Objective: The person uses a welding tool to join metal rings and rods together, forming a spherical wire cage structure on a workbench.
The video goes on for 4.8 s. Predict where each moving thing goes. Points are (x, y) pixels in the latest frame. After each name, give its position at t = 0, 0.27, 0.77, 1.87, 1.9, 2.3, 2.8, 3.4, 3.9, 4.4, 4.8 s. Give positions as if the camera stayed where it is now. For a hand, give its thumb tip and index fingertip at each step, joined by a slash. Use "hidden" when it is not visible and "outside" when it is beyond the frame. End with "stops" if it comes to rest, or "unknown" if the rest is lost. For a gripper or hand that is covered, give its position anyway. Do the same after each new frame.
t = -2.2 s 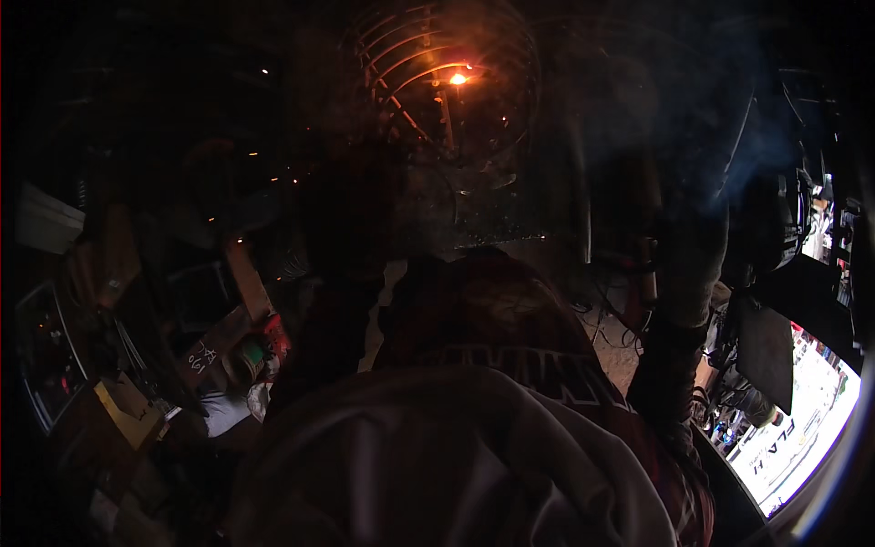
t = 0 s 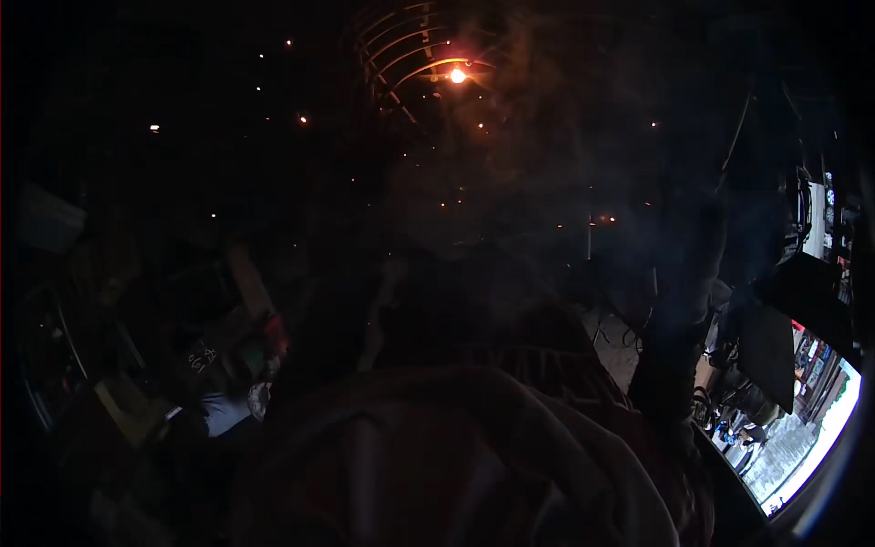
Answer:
spherical wire cage: (440, 74) (448, 74) hidden (441, 76) (444, 76) (447, 78) (446, 70) (438, 60) (425, 62) (430, 68) (436, 69)
welding electrode holder with rod: (722, 144) (722, 146) (713, 137) (717, 148) (718, 150) (713, 151) (796, 288) (783, 353) (769, 275) (770, 263) hidden
left hand: (392, 165)/(385, 138) (395, 163)/(391, 134) (391, 166)/(388, 134) (393, 171)/(394, 135) (393, 171)/(394, 135) (386, 166)/(390, 130) (399, 161)/(397, 148) (365, 138)/(371, 130) (357, 136)/(344, 127) (364, 149)/(365, 140) (374, 149)/(369, 137)
right hand: (677, 214)/(691, 187) (670, 201)/(685, 172) (669, 194)/(685, 175) (677, 204)/(690, 183) (676, 204)/(690, 182) (668, 198)/(682, 177) (746, 282)/(754, 274) (772, 374)/(773, 362) (766, 300)/(765, 283) (739, 261)/(752, 258) (738, 306)/(749, 314)

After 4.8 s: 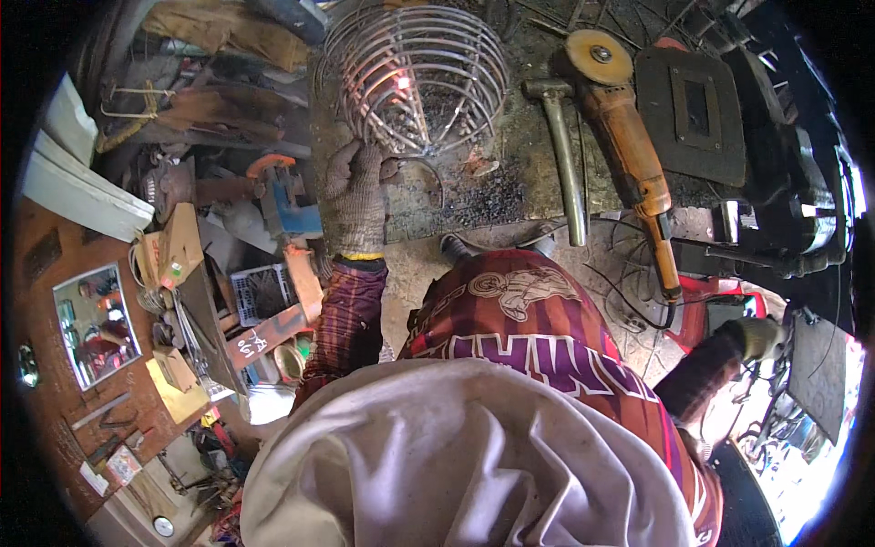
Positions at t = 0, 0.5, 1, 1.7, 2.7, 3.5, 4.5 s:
left hand: (371, 150)/(372, 142) (374, 144)/(383, 128) (378, 152)/(393, 140) (382, 147)/(400, 134) (381, 147)/(398, 129) (367, 154)/(386, 140) (365, 157)/(385, 147)
right hand: (784, 302)/(796, 311) (491, 141)/(481, 127) (521, 122)/(485, 115) (515, 120)/(484, 112) (520, 122)/(490, 112) (506, 131)/(479, 132) (526, 123)/(489, 123)

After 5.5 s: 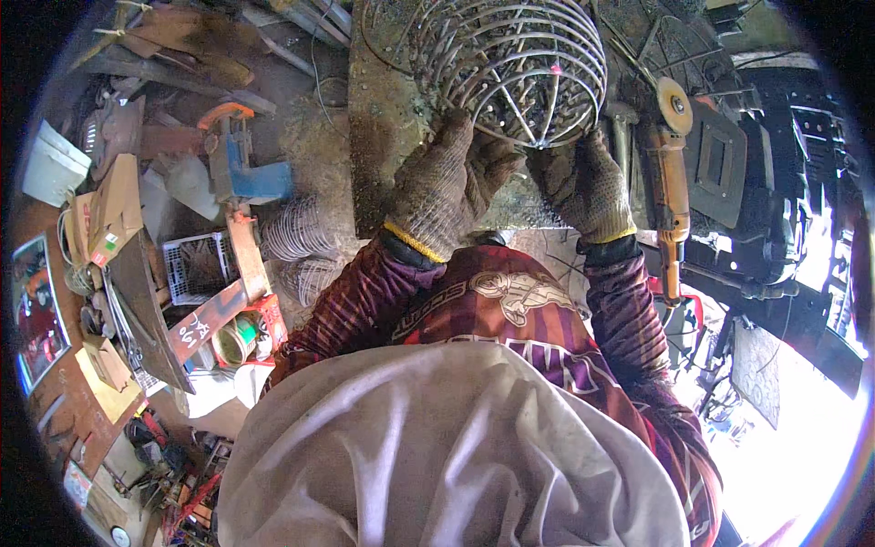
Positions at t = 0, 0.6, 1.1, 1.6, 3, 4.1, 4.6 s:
spherical wire cage: (511, 68) (513, 66) (515, 64) (521, 64) (538, 76) stops
small curved metal rod: hidden hidden hidden hidden (509, 146) (512, 158) (526, 85)
left hand: (457, 119)/(485, 123) (457, 117)/(483, 126) (451, 112)/(480, 117) (453, 112)/(480, 110) (435, 200)/(430, 176) (474, 200)/(465, 179) (478, 142)/(475, 134)
right hand: (596, 136)/(564, 117) (600, 132)/(566, 115) (594, 135)/(566, 120) (591, 136)/(565, 119) (559, 198)/(559, 187) (549, 214)/(538, 202) (554, 153)/(549, 144)

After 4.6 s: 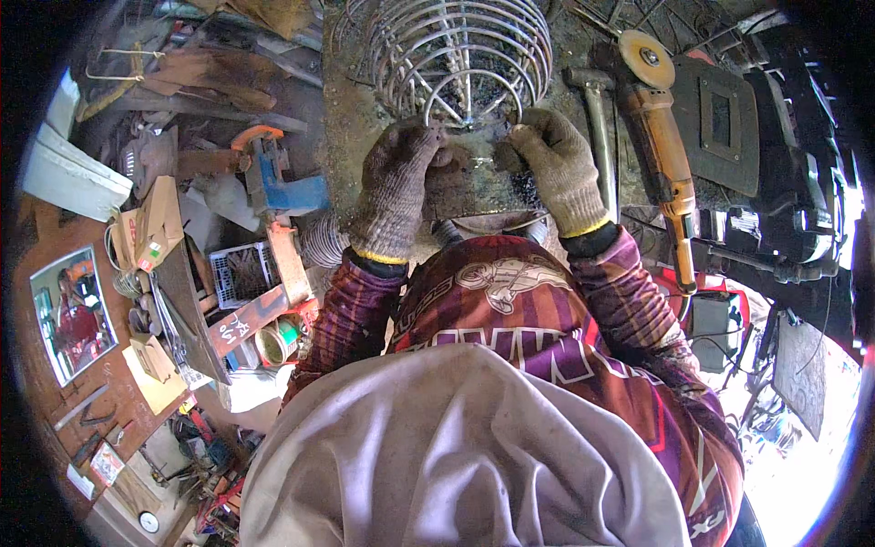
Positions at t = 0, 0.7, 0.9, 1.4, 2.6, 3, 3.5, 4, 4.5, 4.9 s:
right hand: (516, 132)/(513, 124) (515, 121)/(511, 120) (515, 123)/(512, 118) (543, 136)/(541, 129) (523, 130)/(514, 134) (521, 131)/(513, 135) (518, 131)/(510, 134) (546, 140)/(536, 139) (650, 234)/(641, 220) (734, 309)/(733, 301)

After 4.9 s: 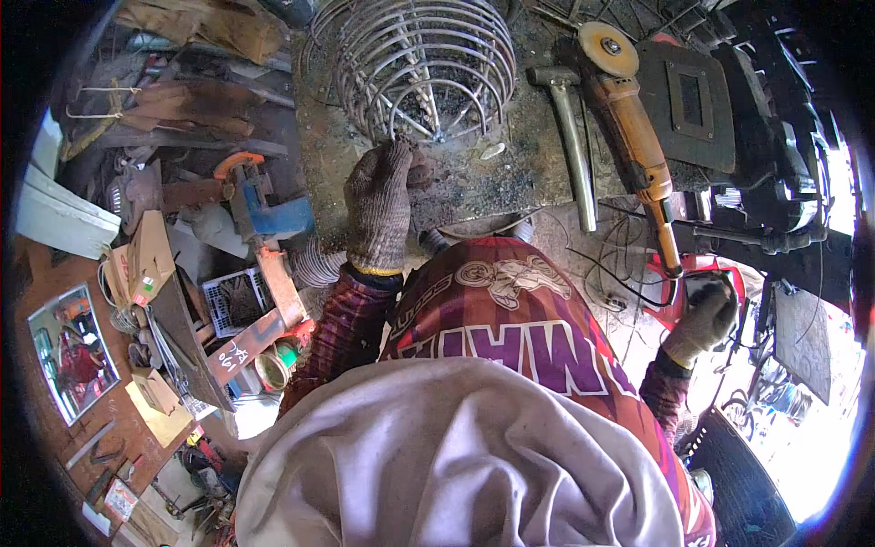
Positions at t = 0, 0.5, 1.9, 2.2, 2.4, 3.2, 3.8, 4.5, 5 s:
welding electrode holder with rod: hidden hidden (820, 299) (816, 323) (819, 265) (741, 126) (692, 122) (680, 123) (678, 125)
right hand: (724, 287)/(722, 278) (757, 291)/(751, 280) (794, 287)/(799, 280) (796, 334)/(795, 317) (786, 282)/(791, 267) (716, 171)/(708, 163) (667, 188)/(666, 173) (656, 190)/(657, 176) (655, 190)/(656, 176)

